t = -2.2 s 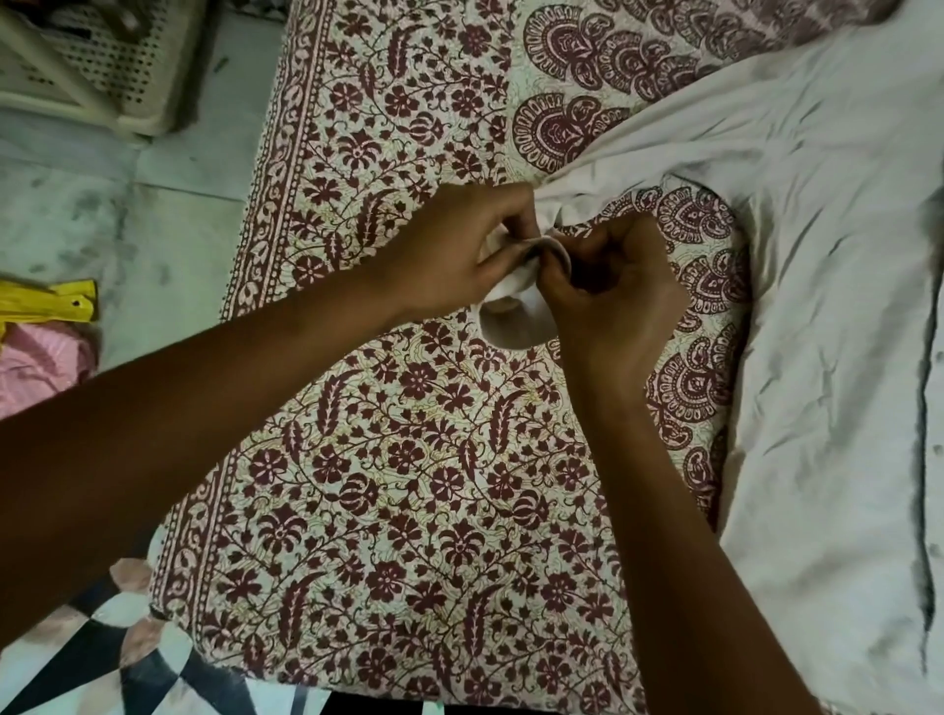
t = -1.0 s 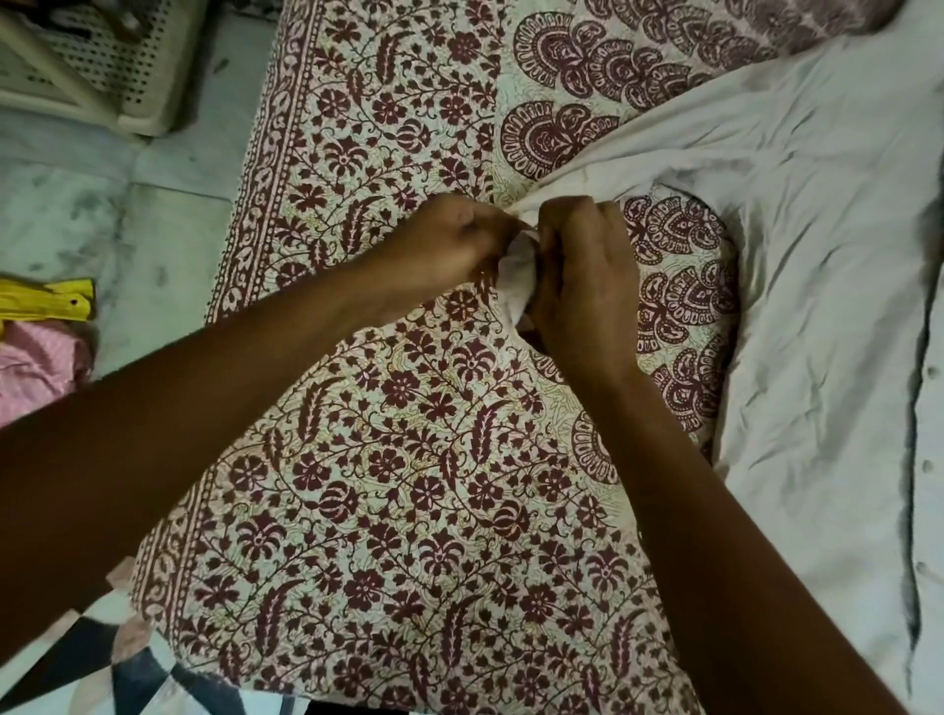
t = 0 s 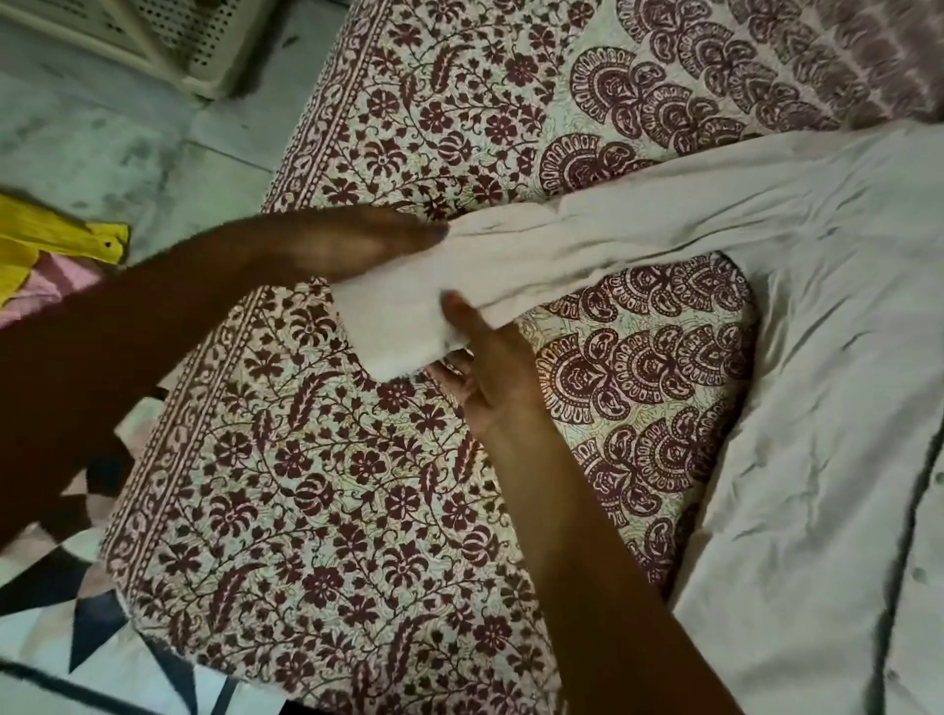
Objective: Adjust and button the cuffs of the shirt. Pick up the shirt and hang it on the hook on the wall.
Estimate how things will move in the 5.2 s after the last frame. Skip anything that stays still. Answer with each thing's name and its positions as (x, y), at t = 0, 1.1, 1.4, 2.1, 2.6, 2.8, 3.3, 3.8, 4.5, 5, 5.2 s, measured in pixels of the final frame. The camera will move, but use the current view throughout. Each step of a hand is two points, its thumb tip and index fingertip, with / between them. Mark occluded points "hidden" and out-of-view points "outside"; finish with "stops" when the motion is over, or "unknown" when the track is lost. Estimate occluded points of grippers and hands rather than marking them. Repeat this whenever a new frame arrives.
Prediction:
white long-sleeved shirt: (841, 435) hidden hidden hidden (867, 431) (856, 433) (862, 430) (870, 421) (876, 387) (864, 444) (864, 444)

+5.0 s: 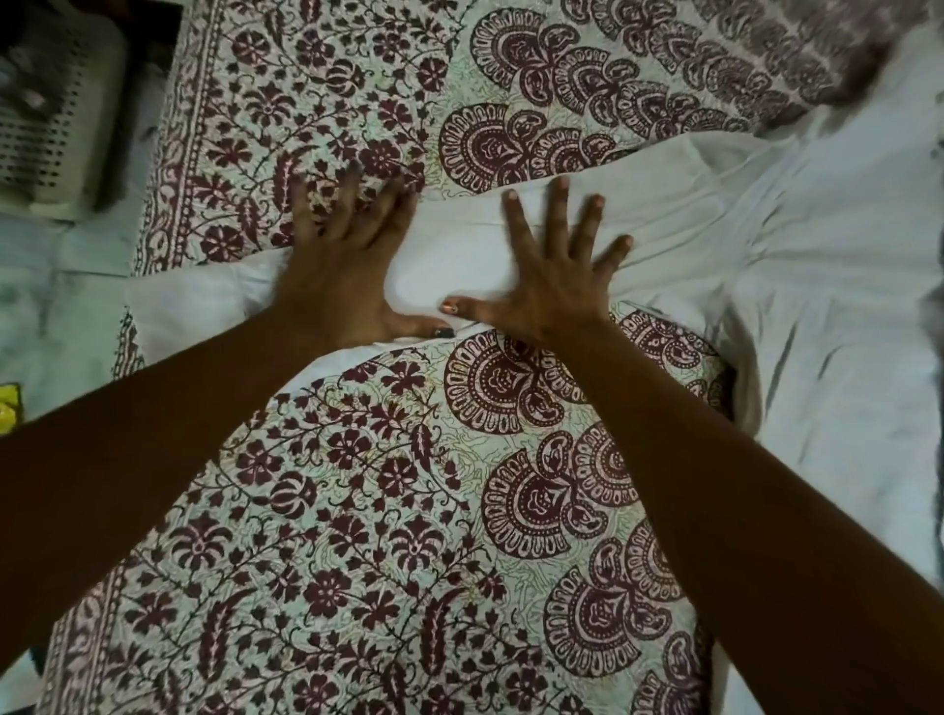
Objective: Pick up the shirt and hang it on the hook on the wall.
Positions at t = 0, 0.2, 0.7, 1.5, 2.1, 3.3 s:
left hand: (444, 326)/(406, 185) (421, 327)/(360, 194) (344, 337)/(257, 250) unknown
right hand: (447, 301)/(516, 184) (448, 303)/(512, 187) (477, 390)/(528, 272) unknown

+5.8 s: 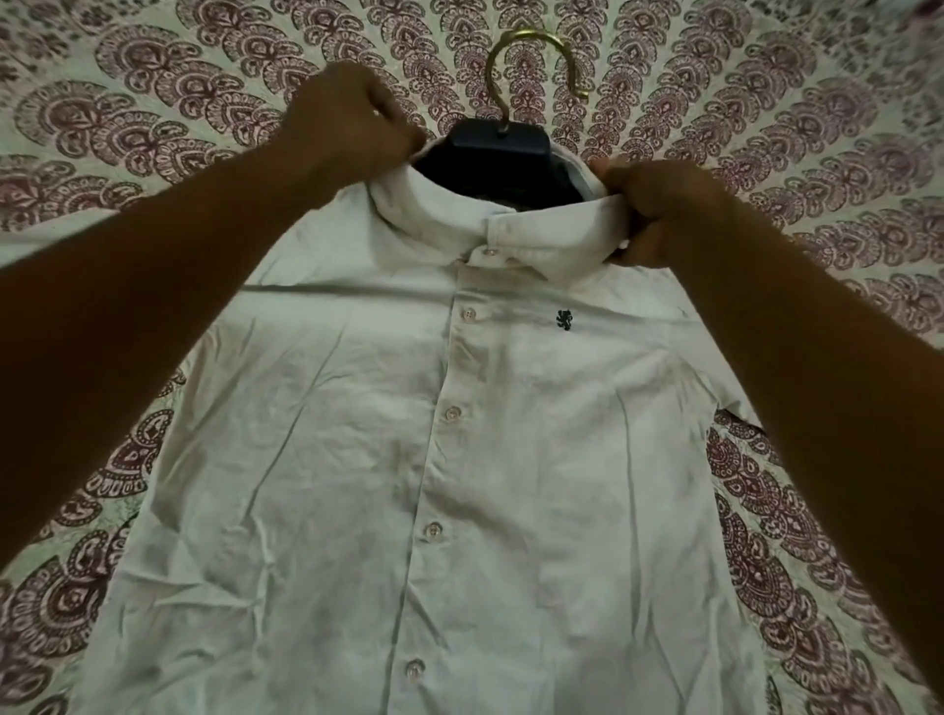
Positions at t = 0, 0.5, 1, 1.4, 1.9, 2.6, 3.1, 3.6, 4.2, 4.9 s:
white long-sleeved shirt: hidden (432, 530) (435, 532) (434, 537) (434, 529) (434, 533) hidden hidden (420, 613) hidden
black hanger with gold hook: hidden (500, 185) (500, 190) (499, 146) (500, 182) (504, 178) hidden hidden (503, 216) hidden

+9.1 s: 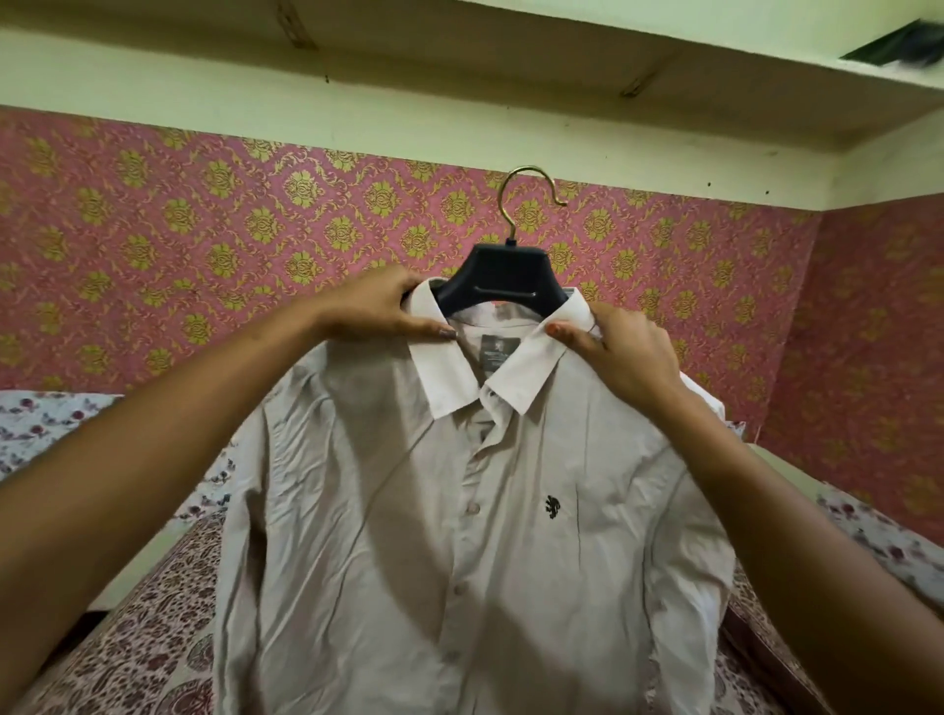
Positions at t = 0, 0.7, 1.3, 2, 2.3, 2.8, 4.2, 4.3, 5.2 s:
white long-sleeved shirt: (465, 545) (456, 517) (443, 511) (495, 520) (546, 535) (589, 546) hidden hidden hidden
black hanger with gold hook: (507, 274) (504, 249) (466, 244) (532, 267) (593, 266) (644, 284) hidden hidden hidden
left hand: (454, 333)/(453, 312) (471, 284)/(433, 271) (437, 279)/(399, 272) (467, 298)/(444, 296) (425, 369)/(414, 336) (474, 355)/(481, 319) unknown
right hand: (551, 322)/(589, 327) (540, 301)/(567, 272) (623, 364)/(630, 348) (604, 333)/(613, 327) (662, 333)/(669, 329) (714, 353)/(728, 355) unknown

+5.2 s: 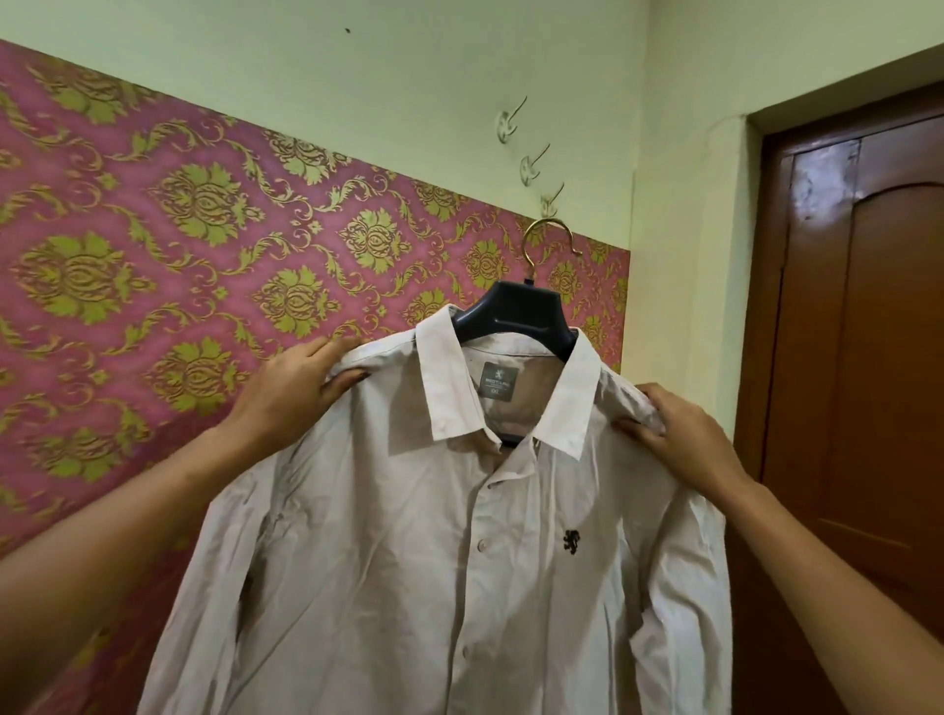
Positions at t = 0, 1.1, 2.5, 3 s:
white long-sleeved shirt: (465, 557) (516, 356) (514, 372) (514, 372)
black hanger with gold hook: (522, 311) (534, 218) (539, 230) (539, 230)
left hand: (362, 365)/(356, 334) (466, 219)/(457, 208) (524, 299)/(515, 258) (510, 375)/(503, 340)
right hand: (614, 420)/(627, 395) (579, 259)/(590, 256) (531, 294)/(539, 263) (512, 391)/(521, 361)

